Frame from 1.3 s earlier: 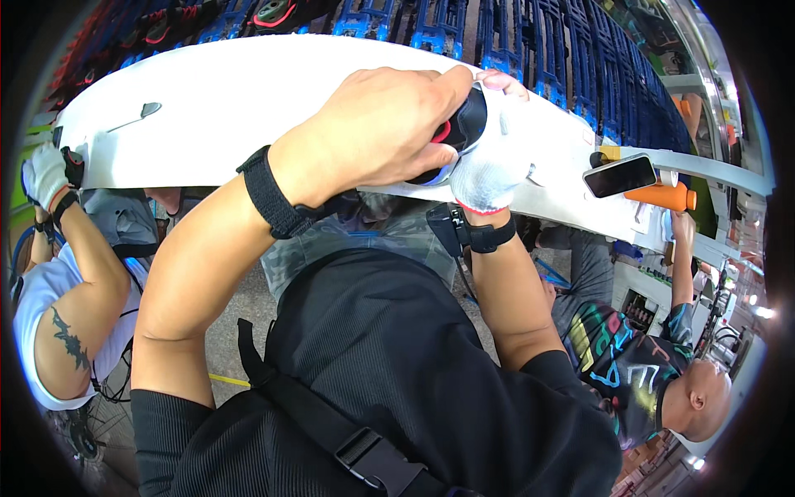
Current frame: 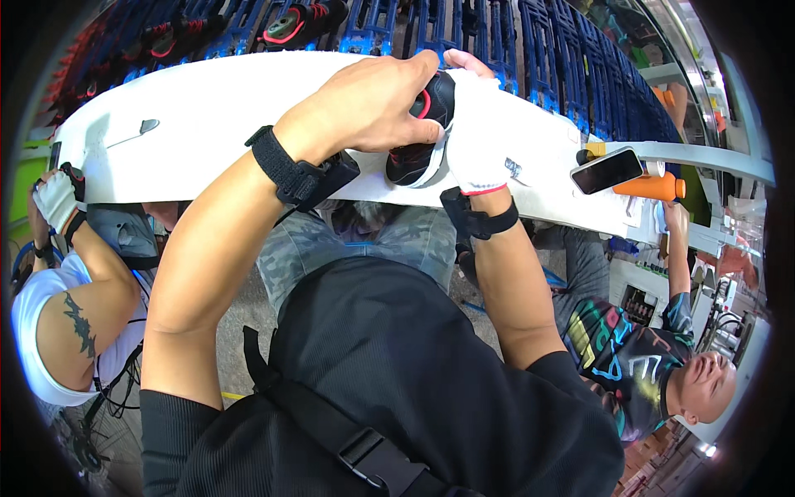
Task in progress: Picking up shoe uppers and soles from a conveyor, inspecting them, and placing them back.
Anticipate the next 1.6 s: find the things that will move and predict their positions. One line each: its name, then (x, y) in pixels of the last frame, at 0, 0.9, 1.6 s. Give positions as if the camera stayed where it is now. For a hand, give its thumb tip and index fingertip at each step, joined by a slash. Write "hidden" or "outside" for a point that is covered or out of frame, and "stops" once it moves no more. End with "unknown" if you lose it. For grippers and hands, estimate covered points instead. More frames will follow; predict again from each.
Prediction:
black shoe with red trim and white sole: (422, 130) (422, 116) (345, 186)
left hand: (427, 131)/(416, 80) (415, 132)/(412, 77) (354, 263)/(327, 153)
right hand: (455, 77)/(445, 51) (418, 150)/(431, 106) (356, 225)/(380, 199)

